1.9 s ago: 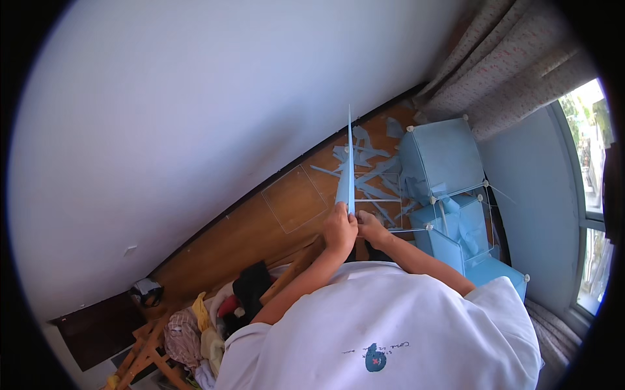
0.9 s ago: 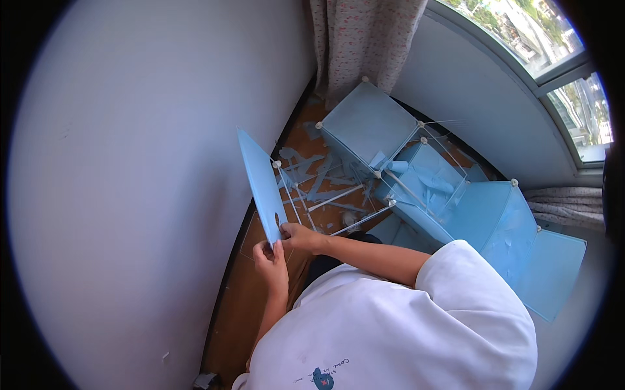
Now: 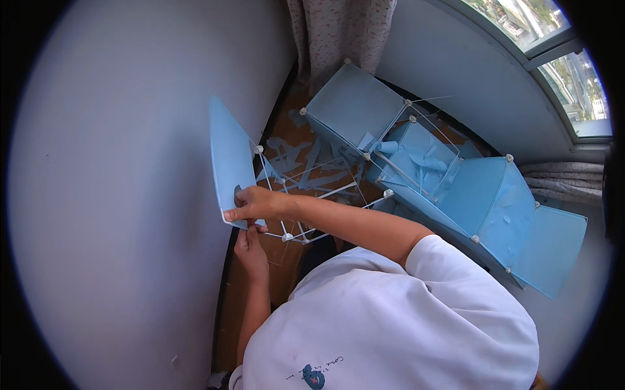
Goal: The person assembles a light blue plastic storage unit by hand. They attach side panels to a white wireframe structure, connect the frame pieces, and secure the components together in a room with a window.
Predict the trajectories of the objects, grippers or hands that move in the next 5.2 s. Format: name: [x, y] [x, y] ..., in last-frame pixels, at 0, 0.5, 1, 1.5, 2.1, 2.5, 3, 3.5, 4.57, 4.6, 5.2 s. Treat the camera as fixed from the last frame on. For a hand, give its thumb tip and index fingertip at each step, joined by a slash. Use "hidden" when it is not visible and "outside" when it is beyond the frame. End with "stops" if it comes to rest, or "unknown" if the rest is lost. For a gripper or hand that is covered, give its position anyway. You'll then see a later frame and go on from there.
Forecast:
white wire cube frame with blue panel edging: [308, 200] [286, 199] [281, 197] [284, 210] [281, 227] [285, 231] [281, 226] [288, 199] [299, 209] [298, 207] [295, 196]
large light blue plastic sheet: [230, 161] [154, 198] [84, 215] [143, 192] [139, 229] [160, 218] [174, 241] [168, 236] [262, 117] [267, 109] [265, 65]
left hand: [249, 226]/[258, 231] [217, 216]/[235, 221] [217, 217]/[236, 218] [251, 204]/[262, 202] [251, 210]/[265, 217] [278, 211]/[290, 216] [284, 234]/[293, 235] [262, 226]/[251, 215] [243, 264]/[249, 252] [241, 265]/[247, 253] [251, 289]/[258, 280]
right hand: [226, 221]/[243, 213] [375, 154]/[377, 146] [344, 160]/[359, 136] [260, 189]/[246, 175] [241, 216]/[226, 201] [241, 165]/[232, 179] [240, 183]/[239, 201] [243, 207]/[250, 200] [297, 95]/[288, 86] [300, 89]/[293, 79] [277, 37]/[277, 32]

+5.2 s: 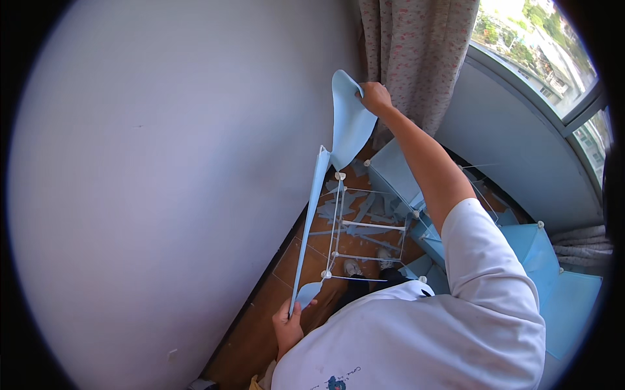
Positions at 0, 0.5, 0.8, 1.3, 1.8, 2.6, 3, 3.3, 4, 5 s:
white wire cube frame with blue panel edging: [356, 232] [349, 230] [346, 228] [339, 230] [334, 239] [317, 249] [331, 242] [337, 233] [344, 242] [356, 248]
large light blue plastic sheet: [350, 119] [315, 140] [324, 139] [330, 150] [332, 156] [351, 164] stops
left hand: [298, 301]/[306, 296] [294, 281]/[292, 276] [290, 241]/[291, 253] [288, 247]/[292, 257] [280, 284]/[282, 293] [271, 273]/[283, 281] [278, 266]/[291, 277] [274, 267]/[287, 278] [279, 259]/[283, 268] [278, 235]/[283, 236]
right hand: [360, 95]/[359, 90] [311, 130]/[318, 131] [312, 140]/[326, 147] [329, 142]/[335, 150] [339, 126]/[344, 133] [294, 214]/[291, 215] [287, 208]/[282, 216] [280, 207]/[279, 214] [283, 229]/[282, 235] [282, 236]/[283, 244]

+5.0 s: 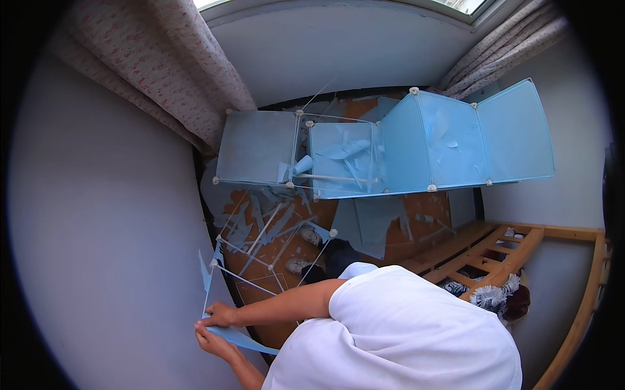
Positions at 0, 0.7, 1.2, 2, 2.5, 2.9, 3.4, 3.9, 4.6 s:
white wire cube frame with blue panel edging: [259, 273] [258, 288] [263, 278] [236, 290] [239, 299] [235, 297] [234, 299] [235, 299] [238, 282]
left hand: [194, 325]/[200, 320] [201, 308]/[209, 310] [205, 295]/[214, 304] [253, 311]/[265, 311] [275, 319]/[277, 317] [271, 319]/[264, 320] [264, 316]/[256, 315] [265, 313]/[258, 308] [258, 303]/[260, 301]
right hand: [198, 322]/[209, 322] [218, 326]/[222, 311] [222, 315]/[228, 299] [217, 282]/[228, 278] [227, 283]/[237, 283] [219, 276]/[229, 278] [234, 300]/[249, 297] [253, 305]/[259, 300] [274, 312]/[275, 307]

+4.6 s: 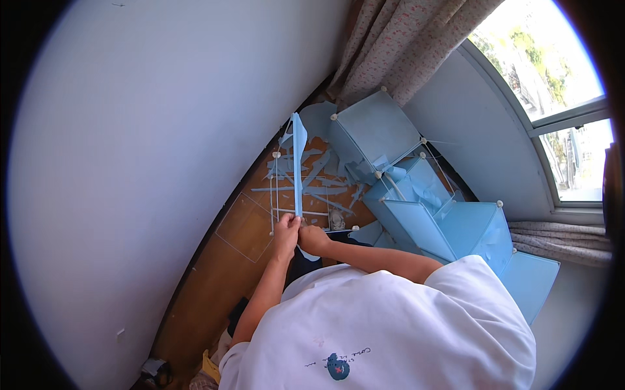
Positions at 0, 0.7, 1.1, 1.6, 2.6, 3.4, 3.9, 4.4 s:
white wire cube frame with blue panel edging: [301, 187] [300, 187] [298, 188] [299, 187] [307, 190] [294, 190] [293, 189] [289, 191]
left hand: [297, 218]/[300, 218] [299, 216]/[304, 217] [295, 219]/[301, 219] [297, 219]/[303, 221] [316, 230]/[309, 235] [288, 227]/[288, 225] [297, 240]/[282, 227] [288, 235]/[283, 236]
right hand: [298, 238]/[300, 235] [305, 235]/[304, 232] [298, 234]/[296, 232] [299, 239]/[300, 237] [303, 250]/[303, 247] [295, 257]/[301, 253] [299, 239]/[297, 238] [299, 233]/[297, 232]

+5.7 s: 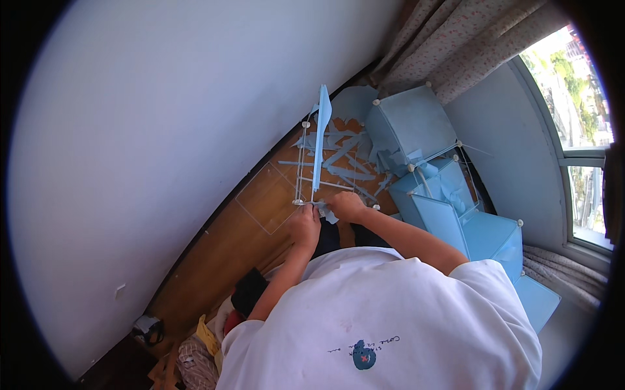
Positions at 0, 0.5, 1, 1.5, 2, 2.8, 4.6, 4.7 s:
right hand: [332, 209]/[332, 207] [321, 205]/[324, 205] [322, 206]/[324, 206] [322, 212]/[322, 205] [323, 215]/[324, 212] [329, 215]/[326, 214] [310, 196]/[314, 198] [311, 196]/[314, 198]

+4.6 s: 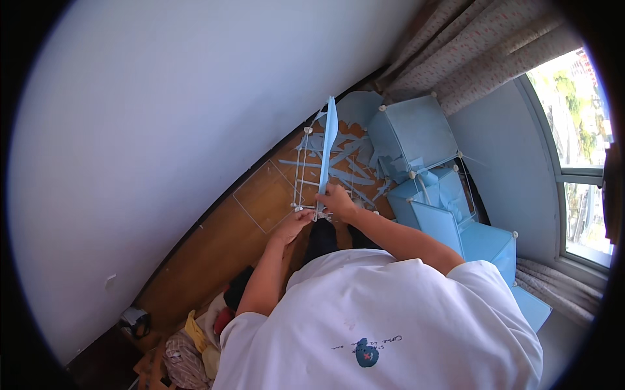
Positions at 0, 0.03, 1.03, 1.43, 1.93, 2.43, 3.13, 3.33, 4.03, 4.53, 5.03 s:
left hand: [312, 215]/[316, 216] [312, 215]/[316, 216] [325, 210]/[324, 211] [320, 212]/[323, 213] [320, 215]/[320, 216] [320, 222]/[320, 213] [321, 222]/[318, 214] [320, 220]/[318, 214] stops
right hand: [315, 196]/[319, 199] [316, 196]/[319, 199] [330, 193]/[333, 196] [327, 194]/[328, 197] [327, 195]/[329, 198] [327, 192]/[328, 196] [325, 192]/[325, 195] [324, 193]/[324, 196] [327, 197]/[324, 202] [322, 218]/[328, 221] [323, 218]/[326, 221]

